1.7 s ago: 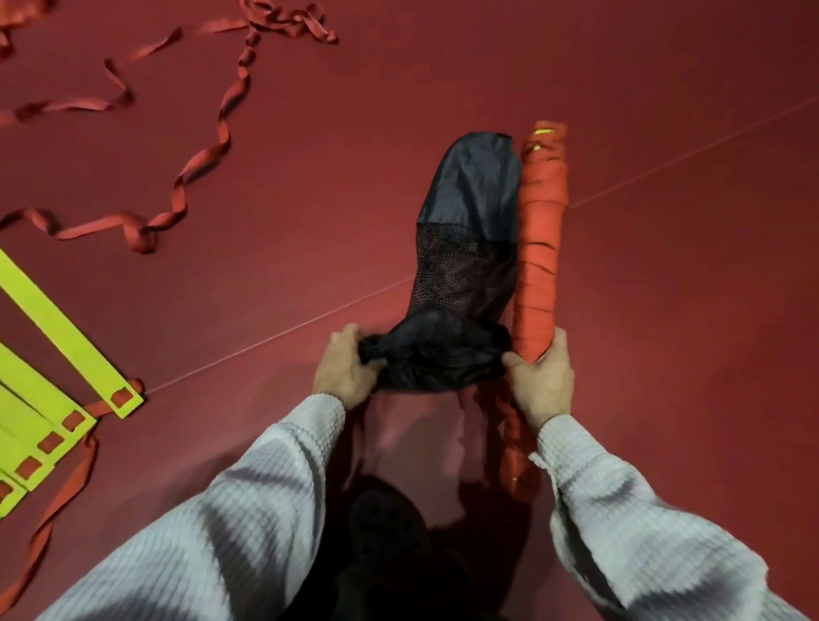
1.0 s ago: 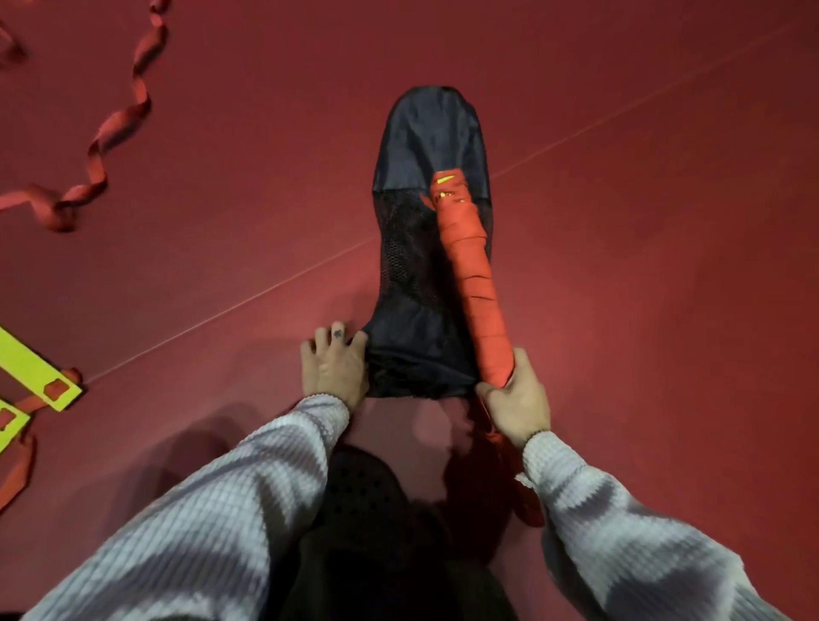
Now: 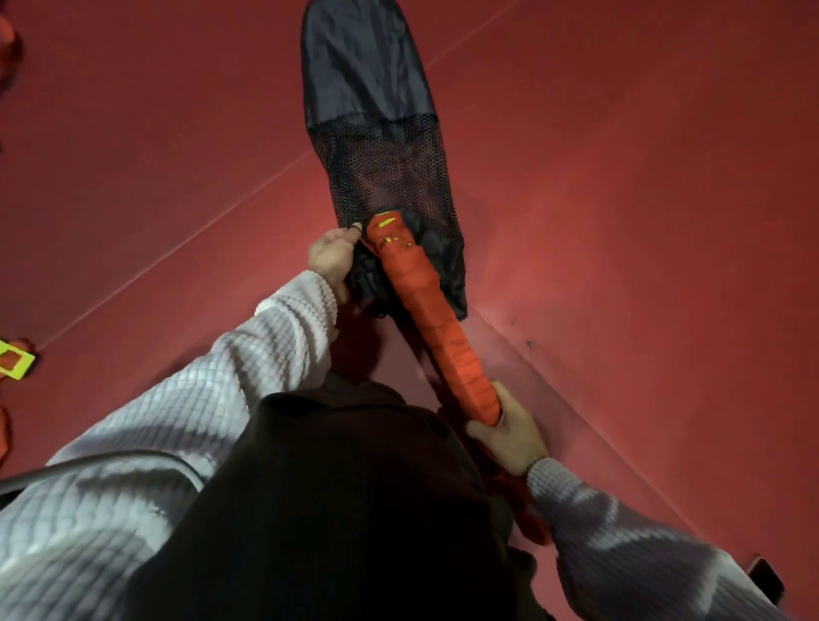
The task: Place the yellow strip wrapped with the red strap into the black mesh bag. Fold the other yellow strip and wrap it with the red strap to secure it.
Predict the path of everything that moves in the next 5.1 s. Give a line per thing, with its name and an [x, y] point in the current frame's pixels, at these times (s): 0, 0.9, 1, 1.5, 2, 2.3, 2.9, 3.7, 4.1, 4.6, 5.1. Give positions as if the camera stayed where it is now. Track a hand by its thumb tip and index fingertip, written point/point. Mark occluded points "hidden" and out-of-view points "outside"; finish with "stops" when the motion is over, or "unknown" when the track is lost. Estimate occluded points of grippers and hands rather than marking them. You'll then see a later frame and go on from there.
black mesh bag: [384, 160] [387, 167] [390, 168] [392, 172] [395, 190] [387, 180] [388, 171] [382, 181] [362, 157] stops
bundle fully covered in red strap: [461, 369] [477, 396] [478, 382] [460, 308] [457, 312] [434, 246] [415, 214] [386, 183] [386, 183] [386, 183] hidden
left hand: [360, 234]/[360, 242] [429, 258]/[421, 269] [436, 278]/[424, 288] [443, 300]/[439, 309] [409, 305]/[407, 299] [456, 318]/[459, 313] [456, 297]/[463, 296] [425, 316]/[409, 292] [286, 246]/[276, 230] outside outside
right hand: [465, 430]/[471, 398] [463, 431]/[471, 405] [459, 413]/[470, 394] [440, 325]/[476, 317] [446, 383]/[469, 376] [432, 365]/[453, 358] [426, 361]/[444, 347] [454, 316]/[453, 330] [345, 246]/[335, 255] outside outside

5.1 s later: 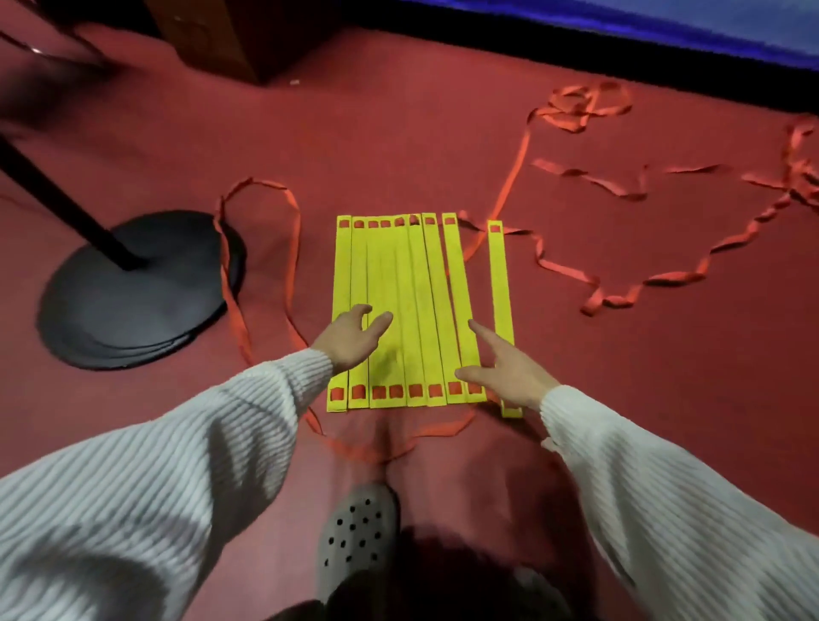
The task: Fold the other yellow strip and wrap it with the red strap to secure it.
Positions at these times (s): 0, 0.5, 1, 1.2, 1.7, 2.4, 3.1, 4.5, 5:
yellow slat ladder with red strap: [407, 311] [405, 320] [402, 340] [409, 344] [482, 231] [686, 287] [557, 411] [538, 422] [532, 415]
left hand: [390, 312]/[369, 310] [371, 363]/[341, 344] [386, 373]/[389, 356] [404, 335]/[397, 354] [412, 306]/[418, 287] outside/[706, 310] [639, 433]/[631, 382] [643, 390]/[648, 356] [632, 382]/[615, 350]
right hand: [458, 371]/[472, 319] [450, 359]/[482, 331] [417, 363]/[422, 359] [437, 359]/[437, 348] [544, 284]/[536, 262] [808, 257]/[780, 225] [647, 370]/[643, 340] [649, 380]/[641, 345] [717, 323]/[715, 296]

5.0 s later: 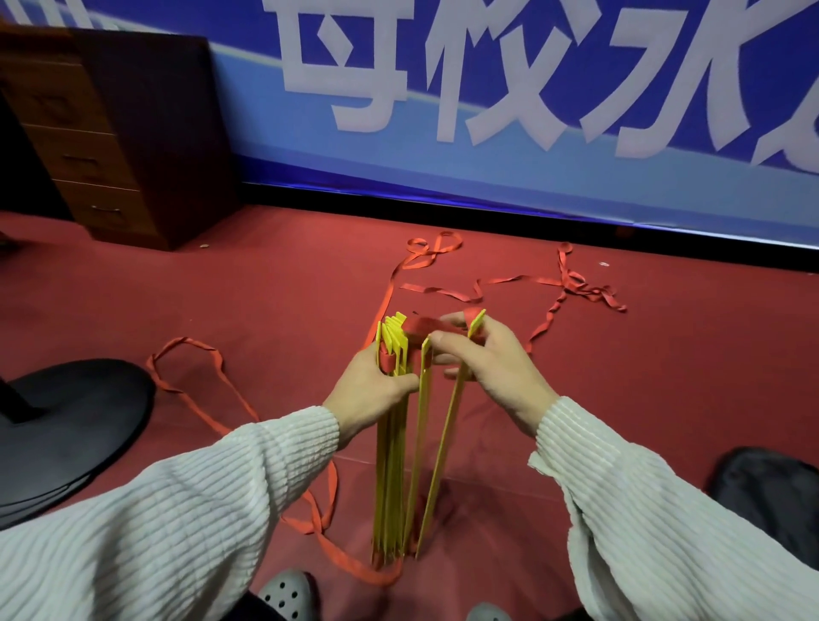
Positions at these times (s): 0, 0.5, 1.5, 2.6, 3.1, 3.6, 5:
left hand: [425, 381]/[418, 369] [452, 398]/[430, 389] [431, 372]/[422, 344] [430, 381]/[434, 359] [414, 390]/[417, 378] [448, 395]/[449, 359] [418, 392]/[429, 371]
right hand: [434, 335]/[437, 325] [468, 355]/[474, 357] [446, 346]/[445, 303] [443, 347]/[439, 316] [419, 357]/[426, 342] [431, 346]/[429, 329] [422, 369]/[427, 339]

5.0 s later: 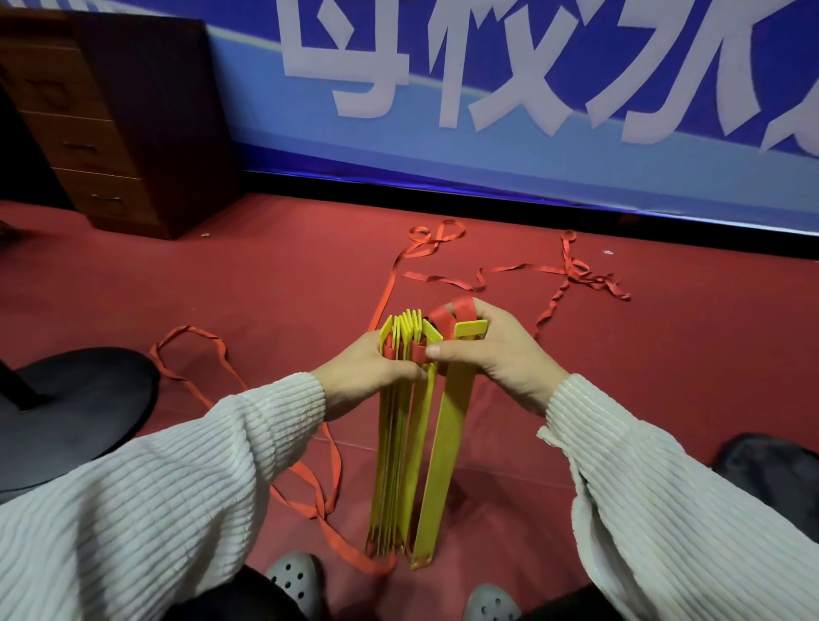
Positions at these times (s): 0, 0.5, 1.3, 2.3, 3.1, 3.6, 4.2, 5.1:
yellow slat ladder with red strap: [409, 438] [407, 448] [377, 436] [407, 451] [414, 452] [407, 449] [414, 449] [408, 457]
left hand: [424, 377]/[435, 356] [439, 375]/[437, 360] [407, 355]/[387, 351] [475, 399]/[454, 378] [452, 376]/[448, 350] [442, 370]/[435, 347] [445, 377]/[449, 346] [453, 394]/[453, 371]
right hand: [427, 354]/[433, 324] [437, 359]/[422, 333] [496, 313]/[485, 301] [525, 298]/[514, 285] [445, 311]/[436, 285] [444, 330]/[433, 316] [435, 351]/[430, 331] [430, 362]/[410, 323]

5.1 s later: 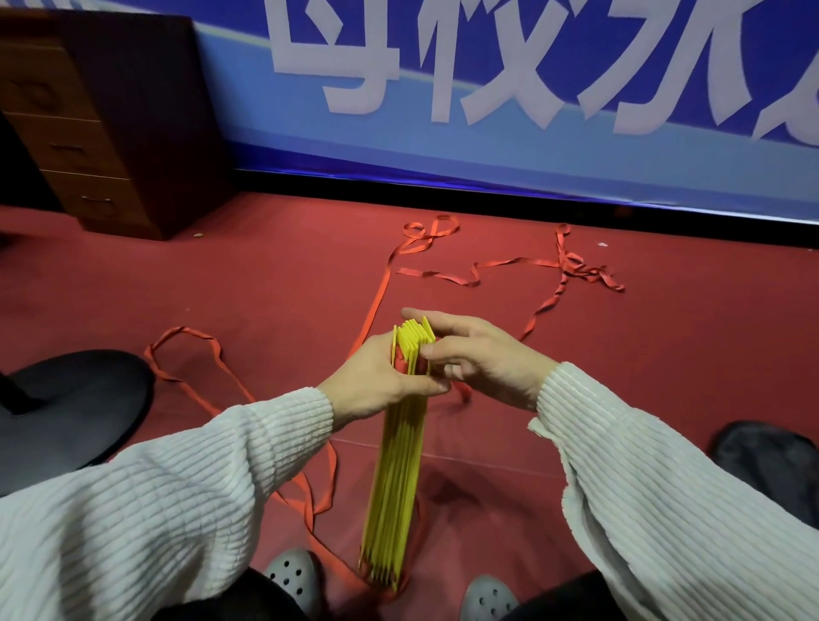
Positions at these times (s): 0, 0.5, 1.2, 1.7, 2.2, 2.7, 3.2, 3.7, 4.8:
yellow slat ladder with red strap: [401, 451] [400, 425] [408, 402] [411, 409] [403, 399] [468, 354] [514, 372] [462, 353] [536, 310]
left hand: [444, 387]/[444, 364] [448, 391]/[456, 365] [458, 364]/[442, 320] [446, 374]/[447, 370] [455, 367]/[444, 311] [506, 266]/[484, 241] [573, 327]/[574, 292] [499, 307]/[484, 274] [571, 334]/[551, 268]
right hand: [421, 356]/[401, 317] [397, 364]/[397, 313] [415, 287]/[430, 289] [427, 283]/[412, 269] [426, 264]/[471, 281] [518, 251]/[529, 230] [562, 238]/[557, 212] [521, 262]/[529, 256] [543, 218]/[536, 232]

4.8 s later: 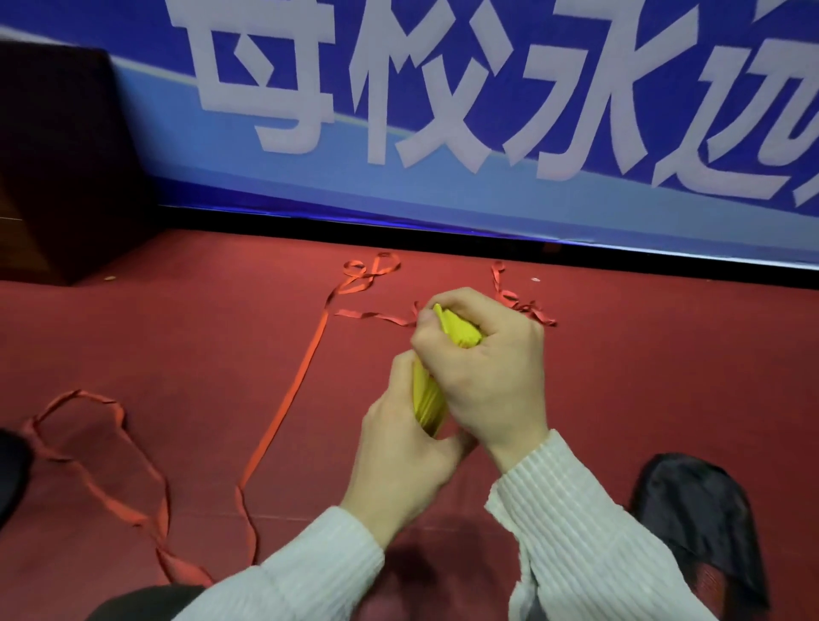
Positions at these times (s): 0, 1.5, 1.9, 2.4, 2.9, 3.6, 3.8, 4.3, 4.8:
yellow slat ladder with red strap: [431, 403] [453, 467] [463, 462] [459, 467] [439, 453] [434, 444] [449, 461] [426, 470] [446, 443]
left hand: [473, 422]/[448, 354] [510, 433]/[509, 414] [502, 421]/[508, 424] [514, 423]/[497, 431] [491, 391]/[480, 390] [471, 386]/[455, 352] [513, 433]/[497, 412] [488, 431]/[491, 417] [504, 417]/[484, 389]
right hand: [427, 311]/[427, 319] [490, 300]/[483, 316] [455, 311]/[461, 297] [465, 333]/[474, 272] [471, 328]/[495, 329] [456, 319]/[489, 298] [474, 307]/[478, 252] [437, 308]/[453, 270] [480, 275]/[491, 279]

